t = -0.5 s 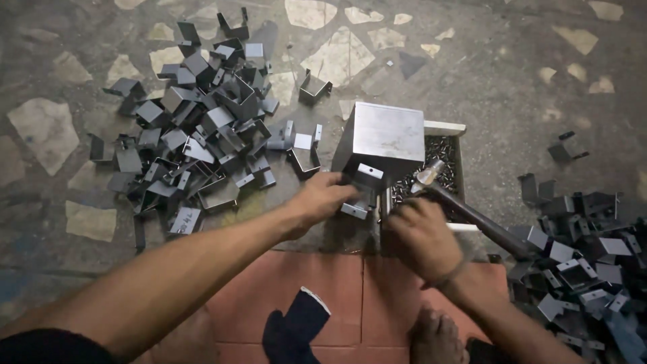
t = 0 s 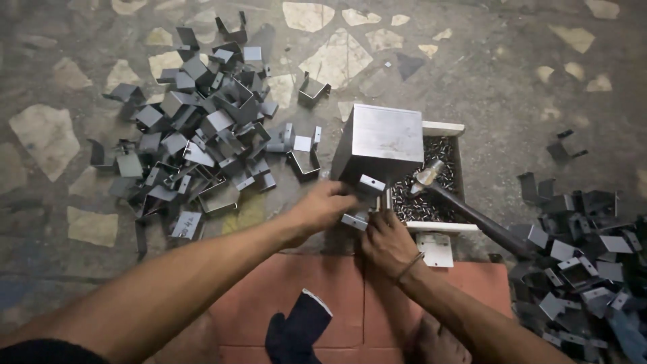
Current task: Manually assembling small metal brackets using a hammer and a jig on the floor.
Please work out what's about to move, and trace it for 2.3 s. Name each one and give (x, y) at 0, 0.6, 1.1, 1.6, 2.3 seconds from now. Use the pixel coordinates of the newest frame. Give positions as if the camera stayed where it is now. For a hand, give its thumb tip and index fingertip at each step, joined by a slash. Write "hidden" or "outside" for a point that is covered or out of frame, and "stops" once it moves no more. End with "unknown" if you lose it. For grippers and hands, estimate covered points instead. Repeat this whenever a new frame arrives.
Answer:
small U-shaped metal bracket: (362, 202) (365, 204) (368, 209) (391, 182) (392, 175)
left hand: (359, 204)/(359, 205) (359, 204)/(364, 207) (362, 209)/(367, 214) (381, 181)/(383, 185) (385, 172)/(387, 183)
right hand: (371, 241)/(370, 230) (406, 163)/(426, 136) (395, 170)/(410, 138) (414, 169)/(415, 154) (410, 161)/(410, 149)

